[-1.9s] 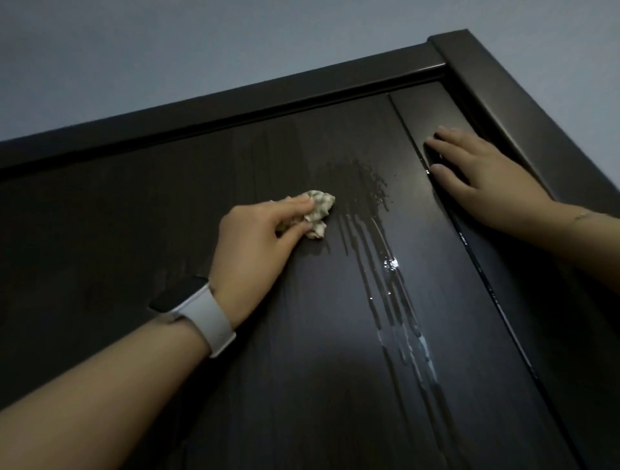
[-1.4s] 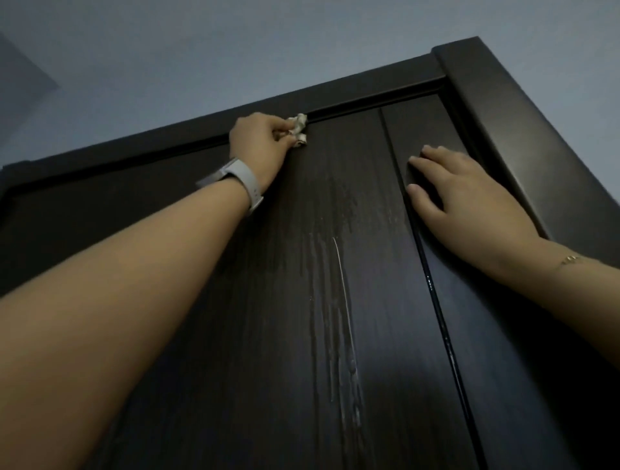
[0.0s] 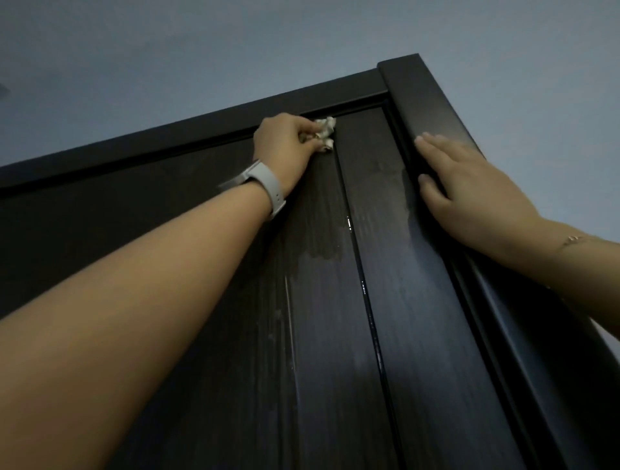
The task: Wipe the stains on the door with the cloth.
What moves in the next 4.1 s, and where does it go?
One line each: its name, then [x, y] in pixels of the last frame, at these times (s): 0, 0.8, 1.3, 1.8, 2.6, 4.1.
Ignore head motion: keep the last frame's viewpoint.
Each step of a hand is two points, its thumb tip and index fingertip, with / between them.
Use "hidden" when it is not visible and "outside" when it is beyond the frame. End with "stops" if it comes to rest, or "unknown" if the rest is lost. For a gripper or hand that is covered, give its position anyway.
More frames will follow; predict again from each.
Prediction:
crumpled green-and-white checked cloth: [324, 134] [377, 110] [432, 223] [371, 111] [471, 341] [363, 319]
left hand: [324, 137]/[320, 122] [372, 112]/[372, 94] [426, 236]/[428, 208] [371, 111]/[365, 102] [451, 365]/[466, 330] [347, 345]/[355, 313]
right hand: [425, 174]/[422, 136] [445, 163]/[443, 137] [447, 172]/[443, 138] [449, 173]/[444, 139] [563, 413]/[532, 334] outside/[512, 397]

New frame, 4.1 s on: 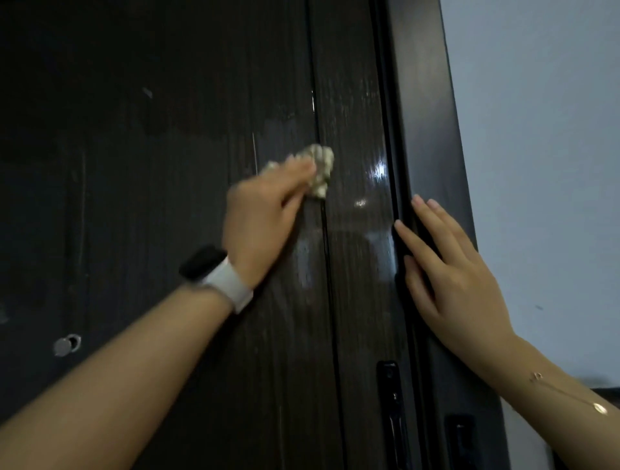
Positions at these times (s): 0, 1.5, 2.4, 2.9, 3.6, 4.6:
crumpled green-and-white checked cloth: [315, 169] [265, 138] [337, 332] [315, 164] [268, 284] outside
left hand: [301, 187]/[309, 164] [257, 156]/[261, 135] [321, 345]/[340, 329] [303, 181]/[309, 160] [258, 306]/[260, 277] outside
right hand: [411, 256]/[403, 220] [360, 259]/[359, 215] [361, 256]/[362, 214] [362, 258]/[363, 216] [341, 411]/[333, 361] [355, 442]/[348, 390]

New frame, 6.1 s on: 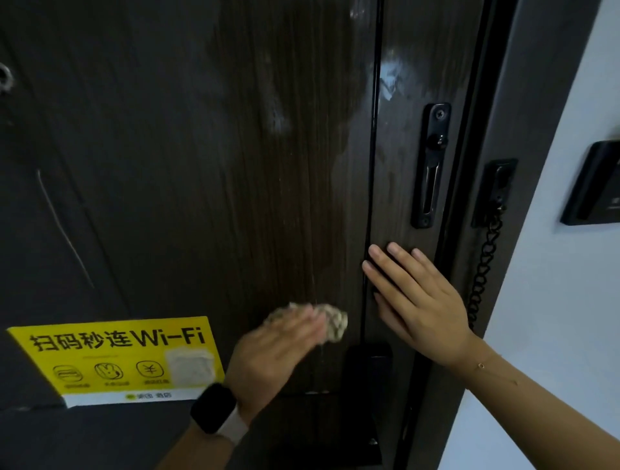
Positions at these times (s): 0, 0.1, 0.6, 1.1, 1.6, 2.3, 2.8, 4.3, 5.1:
crumpled green-and-white checked cloth: [322, 321] [316, 271] [317, 352] [316, 297] [312, 290] [316, 322] [291, 380] [301, 361] [343, 352]
left hand: [309, 334]/[324, 316] [302, 286]/[311, 268] [323, 388]/[340, 370] [321, 301]/[313, 299] [315, 293]/[307, 294] [319, 329]/[314, 331] [295, 392]/[298, 393] [303, 369]/[303, 370] [339, 360]/[340, 361]
right hand: [378, 286]/[369, 255] [379, 285]/[370, 254] [380, 285]/[371, 254] [381, 285]/[371, 256] [381, 286]/[371, 256] [379, 286]/[369, 256] [380, 286]/[371, 256] [378, 288]/[370, 258] [389, 353]/[388, 313]

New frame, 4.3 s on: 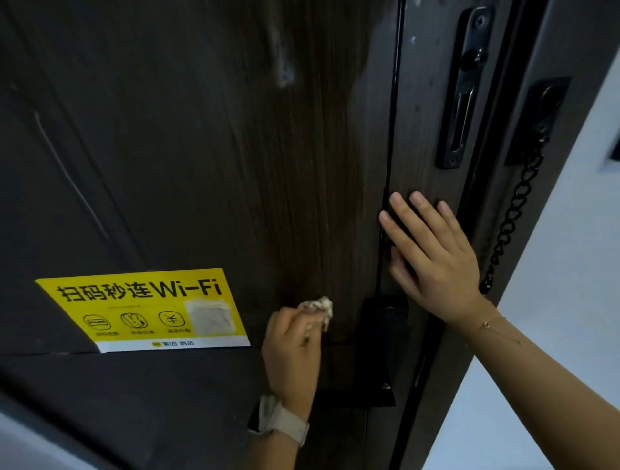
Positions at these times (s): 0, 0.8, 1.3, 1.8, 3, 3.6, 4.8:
crumpled green-and-white checked cloth: [317, 312] [358, 304] [379, 307] [450, 174] [411, 283] [397, 157] outside
left hand: [319, 320]/[319, 320] [355, 311]/[356, 313] [367, 305]/[374, 285] [318, 236]/[303, 184] [332, 242]/[293, 173] [310, 169]/[263, 84] [310, 168]/[267, 84]
right hand: [396, 239]/[388, 206] [406, 304]/[406, 264] [384, 311]/[390, 285] [469, 188]/[479, 151] [432, 301]/[412, 269] [428, 190]/[400, 147] [518, 17]/outside

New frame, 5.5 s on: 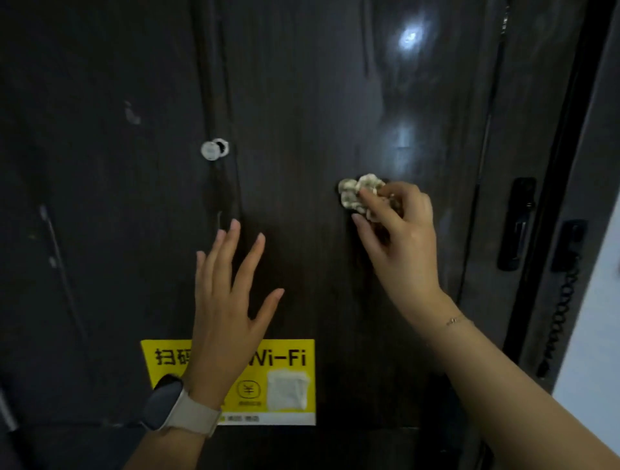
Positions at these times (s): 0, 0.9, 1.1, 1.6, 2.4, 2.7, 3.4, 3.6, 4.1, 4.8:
crumpled green-and-white checked cloth: [364, 196] [333, 379] [332, 366] [312, 297] [224, 245] [216, 269] [224, 277] [223, 252] [206, 251] [251, 230]
left hand: [279, 286]/[257, 233] [228, 318]/[185, 249] [229, 317]/[185, 248] [215, 305]/[187, 247] [188, 311]/[166, 250] [189, 311]/[167, 251] [189, 311]/[166, 250] [177, 293]/[166, 244] [176, 174]/[161, 123] [181, 180]/[162, 127]
right hand: [368, 215]/[366, 188] [336, 386]/[332, 371] [336, 374]/[330, 356] [318, 312]/[308, 292] [241, 266]/[219, 239] [229, 285]/[213, 261] [238, 294]/[221, 268] [240, 267]/[220, 243] [212, 257]/[201, 245] [266, 247]/[249, 225]

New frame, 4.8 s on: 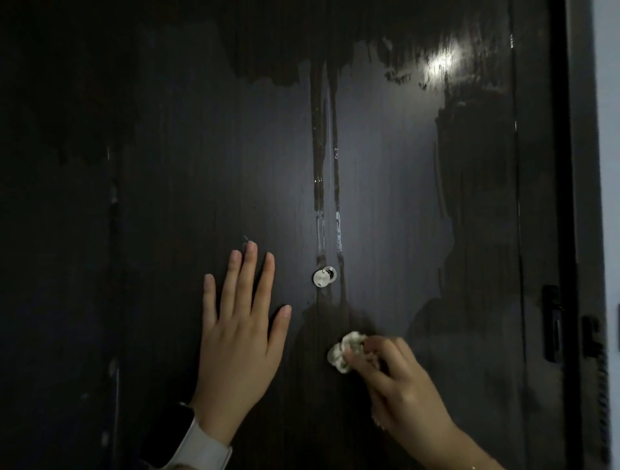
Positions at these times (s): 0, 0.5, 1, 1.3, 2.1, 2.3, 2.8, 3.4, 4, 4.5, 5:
crumpled green-and-white checked cloth: [349, 352] [376, 326] [418, 253] [344, 288] [446, 142] [336, 202] [331, 162] [320, 178] [331, 206] [339, 182] [335, 109]
left hand: [283, 306]/[265, 256] [284, 308]/[262, 255] [286, 307]/[264, 252] [286, 307]/[264, 253] [284, 221]/[267, 171] [286, 213]/[267, 166] stops
right hand: [371, 370]/[346, 347] [398, 340]/[374, 319] [435, 270]/[413, 251] [373, 297]/[344, 278] [454, 159]/[440, 144] [358, 214]/[335, 201] [351, 175]/[332, 160] [344, 189]/[320, 173] [338, 217]/[328, 205] [353, 190]/[336, 183] [340, 122]/[333, 111]

